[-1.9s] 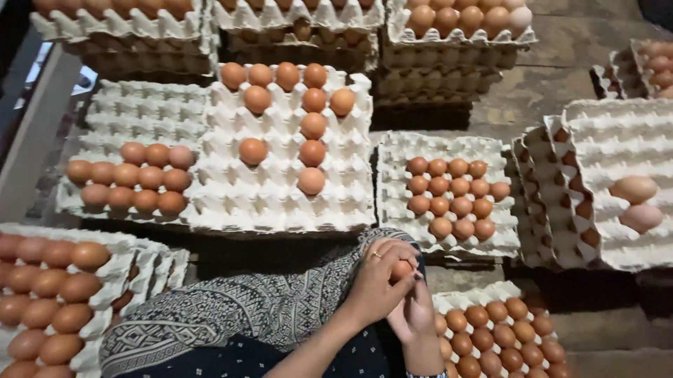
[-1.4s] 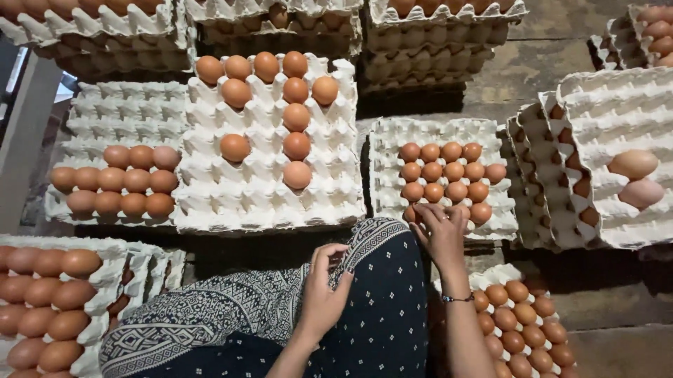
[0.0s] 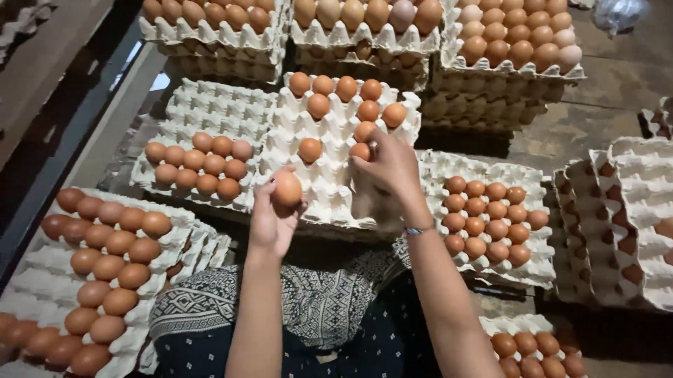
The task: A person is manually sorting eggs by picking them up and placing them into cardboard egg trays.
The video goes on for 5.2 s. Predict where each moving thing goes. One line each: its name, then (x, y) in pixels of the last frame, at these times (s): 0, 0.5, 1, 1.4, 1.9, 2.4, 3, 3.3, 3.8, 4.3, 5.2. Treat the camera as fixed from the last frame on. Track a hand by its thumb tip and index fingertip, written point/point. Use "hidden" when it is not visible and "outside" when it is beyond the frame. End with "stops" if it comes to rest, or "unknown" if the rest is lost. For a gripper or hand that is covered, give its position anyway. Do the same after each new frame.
light brown egg: (286, 189) (279, 214) (157, 281) (43, 257) (72, 237) (64, 246) (64, 246) (64, 246) (64, 246) (44, 250) (75, 269)
reddish brown egg: (361, 153) (323, 202) (208, 242) (168, 266) (151, 235) (46, 233) (30, 242) stops
left hand: (274, 179)/(289, 163) (254, 205)/(283, 192) (126, 288)/(139, 263) (51, 252)/(16, 246) (59, 243)/(38, 228) (95, 317)/(29, 331) (8, 327)/outside (18, 312)/outside (8, 289)/outside (52, 246)/(45, 256) (87, 289)/(60, 256)
right hand: (353, 163)/(364, 146) (323, 225)/(315, 182) (211, 256)/(203, 223) (167, 280)/(161, 247) (152, 250)/(146, 219) (58, 246)/(37, 227) (109, 212)/(92, 196) (274, 242)/(273, 239) (274, 268)/(274, 262) (286, 271)/(282, 263) (269, 272)/(260, 275)

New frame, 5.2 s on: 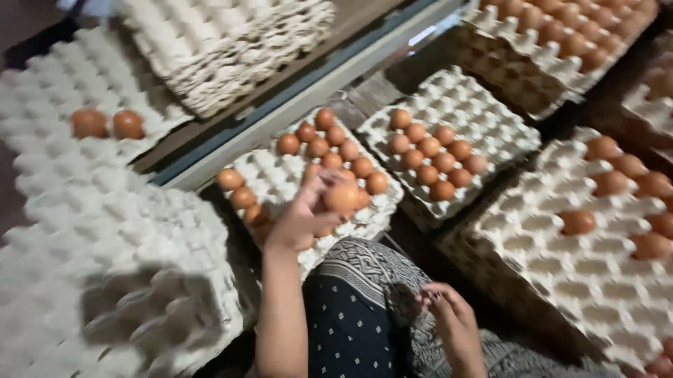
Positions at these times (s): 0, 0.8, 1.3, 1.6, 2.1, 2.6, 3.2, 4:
light brown egg: (342, 197) outside outside outside outside outside outside outside
left hand: (342, 219)/(342, 182) (439, 343)/(448, 326) (428, 341)/(446, 328) (426, 343)/(445, 329) stops
right hand: (436, 295)/(422, 290) outside outside outside outside outside outside outside

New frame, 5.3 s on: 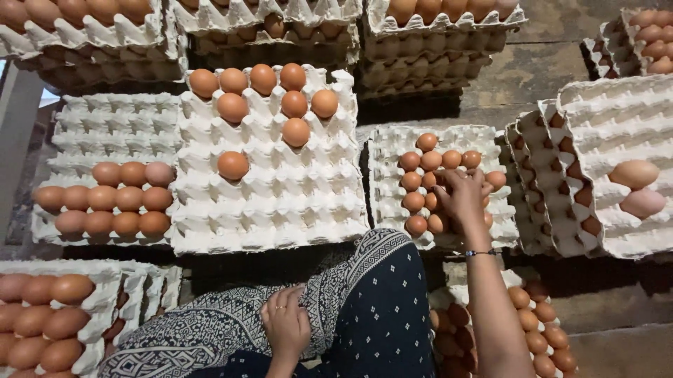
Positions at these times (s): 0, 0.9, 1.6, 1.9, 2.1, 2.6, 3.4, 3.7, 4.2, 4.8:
tan egg: (325, 103) (325, 103) (325, 103) (317, 106) (326, 129) (267, 206) (157, 349) (54, 372) outside outside
brown egg: (296, 131) (296, 131) (296, 131) (296, 131) (296, 131) (294, 136) (124, 374) outside outside outside
left hand: (297, 311)/(302, 288) (298, 313)/(303, 289) (297, 315)/(303, 294) (297, 313)/(303, 292) (298, 313)/(302, 292) (297, 313)/(303, 294) outside/(92, 368) outside outside outside
right hand: (434, 189)/(436, 176) (434, 162)/(425, 161) (353, 133)/(345, 94) (326, 122)/(313, 93) (336, 148)/(327, 108) (295, 145)/(303, 122) (157, 361)/(115, 361) (59, 364)/(39, 350) outside outside

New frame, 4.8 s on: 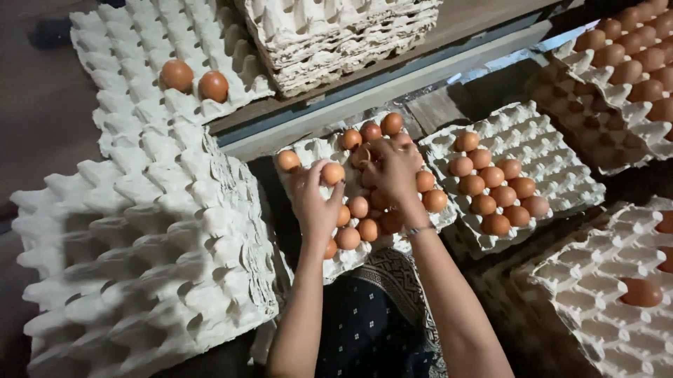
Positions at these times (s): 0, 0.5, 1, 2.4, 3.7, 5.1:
brown egg: (332, 173) (347, 162) (338, 166) stops
brown egg: (667, 259) (667, 259) (667, 259) (658, 268) (340, 182) (345, 190)
left hand: (344, 185)/(327, 161) (348, 170)/(346, 152) (340, 171)/(339, 160) (433, 293)/(436, 279) (394, 297)/(374, 271) (395, 298)/(381, 276)
right hand: (362, 163)/(367, 149) (466, 275)/(467, 262) (547, 350)/(552, 332) (647, 262)/(664, 273) (342, 182)/(348, 183) (350, 138)/(357, 117)

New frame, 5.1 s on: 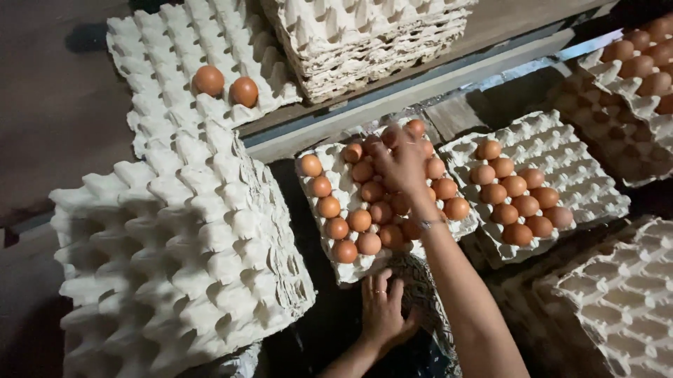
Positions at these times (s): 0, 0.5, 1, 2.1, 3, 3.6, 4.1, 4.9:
reddish brown egg: outside outside outside outside (482, 159) (458, 166) stops
left hand: (418, 306)/(404, 283) (415, 311)/(412, 285) (391, 305)/(390, 284) (389, 304)/(389, 285) (398, 312)/(396, 290) stops
right hand: (376, 145)/(384, 125) (623, 300)/(622, 283) outside outside (475, 170)/(478, 163) (450, 167)/(459, 166) (450, 168)/(468, 148) (525, 207)/(549, 179)

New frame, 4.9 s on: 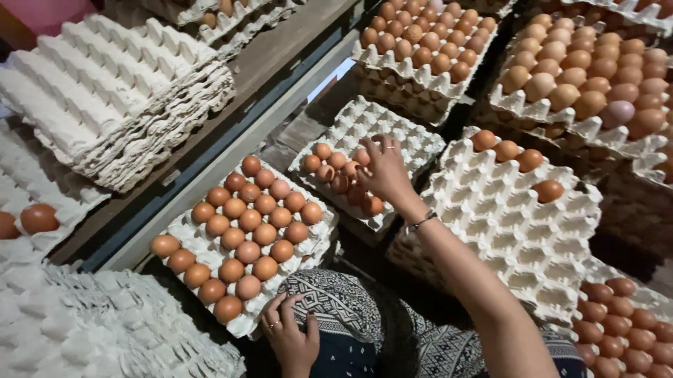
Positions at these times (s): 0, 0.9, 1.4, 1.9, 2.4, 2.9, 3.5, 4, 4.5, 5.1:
reddish brown egg: (548, 191) (548, 186) (540, 173) (519, 189) (494, 208) (465, 230) (410, 289) (340, 325) (321, 299) (348, 302)
tan egg: (506, 150) (506, 150) (506, 150) (502, 148) (499, 146) (448, 193) (380, 253) (303, 301) (196, 281) (188, 213)
left hand: (312, 316)/(302, 299) (303, 313)/(294, 299) (300, 317)/(289, 302) (299, 312)/(289, 298) (303, 314)/(294, 299) (306, 314)/(296, 298) (332, 316)/(317, 290) (317, 313)/(302, 285) (195, 291)/(198, 270) (197, 216)/(185, 209)
right hand: (361, 171)/(362, 141) (537, 186)/(547, 190) (549, 156)/(542, 155) (488, 161)/(497, 151) (490, 158)/(503, 143) (464, 195)/(441, 182) (395, 273)/(377, 234) (321, 304)/(301, 282) (336, 295)/(321, 283) (356, 301)/(346, 286)

